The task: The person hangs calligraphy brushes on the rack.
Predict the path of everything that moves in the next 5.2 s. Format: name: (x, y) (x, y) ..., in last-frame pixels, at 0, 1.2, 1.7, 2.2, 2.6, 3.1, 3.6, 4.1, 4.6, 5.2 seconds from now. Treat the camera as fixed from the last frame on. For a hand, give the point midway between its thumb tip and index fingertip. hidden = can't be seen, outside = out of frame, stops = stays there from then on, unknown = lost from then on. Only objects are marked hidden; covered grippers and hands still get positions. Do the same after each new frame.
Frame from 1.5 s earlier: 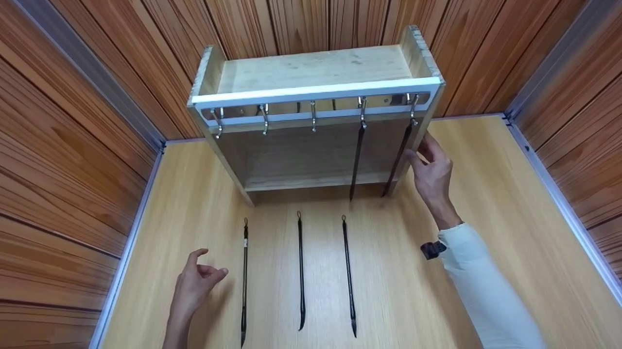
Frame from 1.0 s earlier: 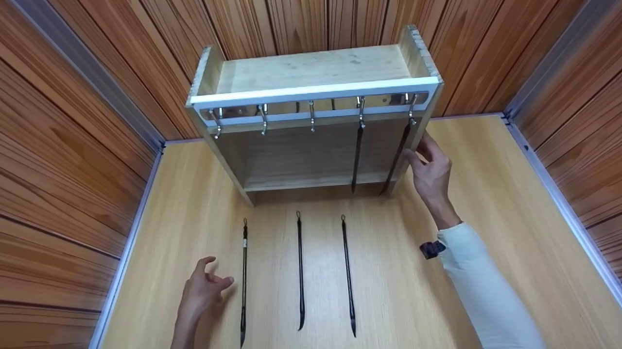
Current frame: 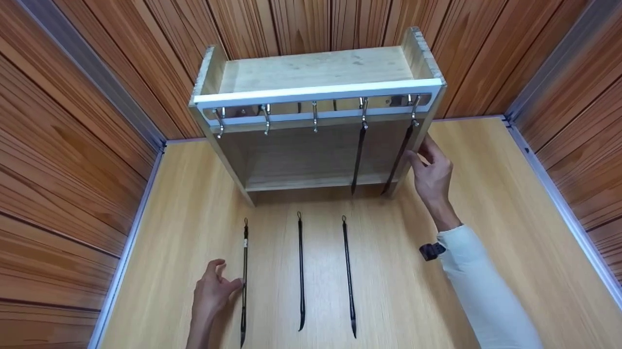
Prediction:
brown calligraphy brush with white label: (244, 282) (243, 282) (242, 282) (241, 278) (242, 267) (243, 250) (241, 231) (233, 216) (228, 207) (229, 203)
left hand: (235, 272) (248, 276) (246, 279) (246, 281) (247, 268) (248, 253) (248, 237) (240, 226) (236, 216) (236, 212)

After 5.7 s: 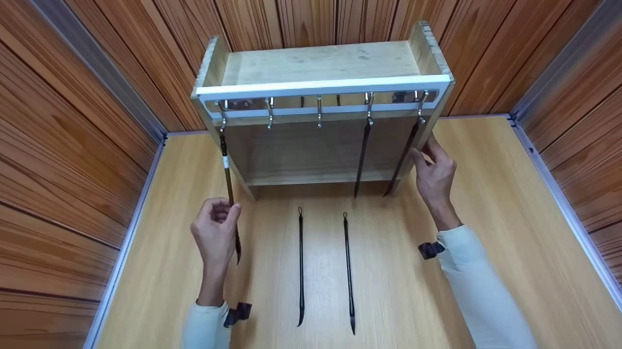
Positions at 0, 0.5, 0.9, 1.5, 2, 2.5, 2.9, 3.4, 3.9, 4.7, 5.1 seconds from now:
brown calligraphy brush with white label: (230, 195) (231, 194) (235, 191) (235, 179) (243, 164) stops
left hand: (238, 204) (239, 203) (242, 201) (244, 195) (242, 194) (246, 198) (251, 201) (261, 207) (266, 224) (262, 238) (268, 249)

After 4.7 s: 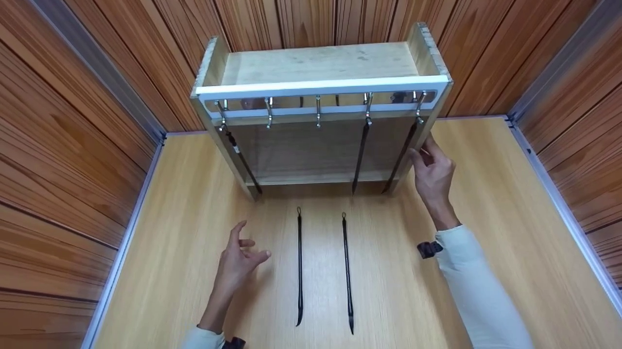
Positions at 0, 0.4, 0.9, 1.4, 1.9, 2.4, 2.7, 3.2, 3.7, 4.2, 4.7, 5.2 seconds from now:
black calligraphy brush with curved tip: (300, 268) (300, 268) (300, 268) (300, 268) (300, 268) (300, 268) (298, 268) (295, 267) (296, 269) (299, 264) (298, 255) (297, 239)
left hand: (261, 237) (266, 248) (269, 255) (278, 258) (287, 258) (298, 259) (302, 263) (300, 265) (301, 265) (303, 262) (303, 251) (303, 243)

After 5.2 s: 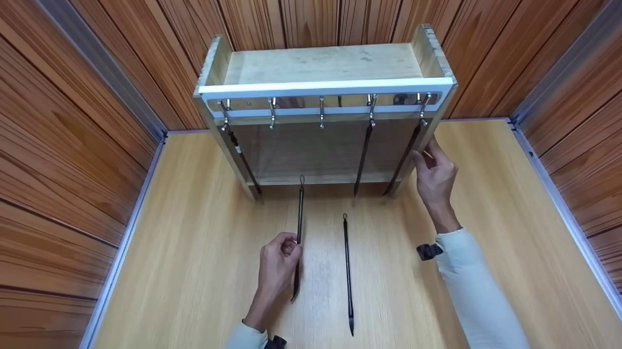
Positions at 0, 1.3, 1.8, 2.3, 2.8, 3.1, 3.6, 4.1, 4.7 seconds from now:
black calligraphy brush with curved tip: (298, 239) (282, 205) (279, 195) (277, 188) (277, 186) (277, 186) (277, 182) (274, 174) (283, 162)
left hand: (304, 244) (288, 216) (285, 207) (282, 201) (282, 197) (282, 196) (282, 193) stops

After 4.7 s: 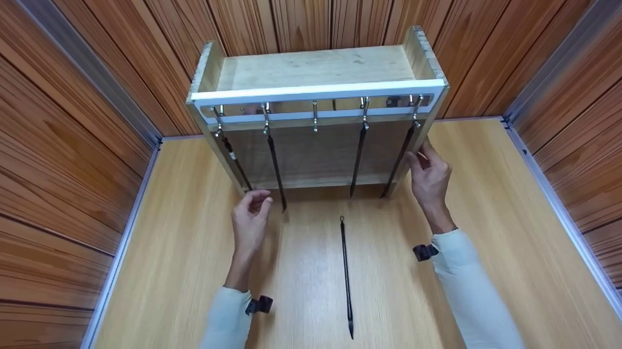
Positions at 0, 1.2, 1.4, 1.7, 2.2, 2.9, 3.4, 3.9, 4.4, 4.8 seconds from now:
left hand: (274, 197) (288, 233) (295, 245) (304, 254) (330, 266) (347, 272) stops

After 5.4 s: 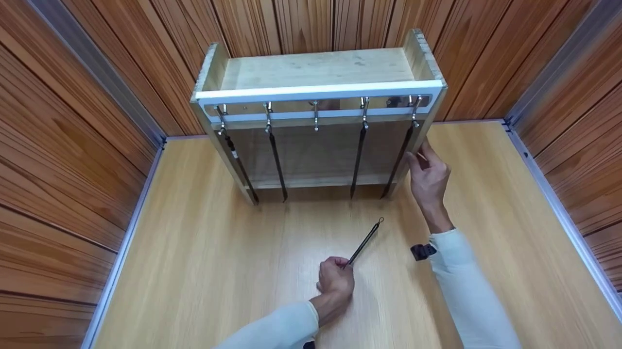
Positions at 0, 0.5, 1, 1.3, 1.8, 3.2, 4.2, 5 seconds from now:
black calligraphy brush with straight tip: (345, 269) (350, 264) (345, 260) (344, 259) (342, 256) (329, 222) (321, 193) (317, 188)
left hand: (355, 266) (356, 264) (352, 260) (351, 257) (349, 254) (336, 228) (329, 204) (326, 197)

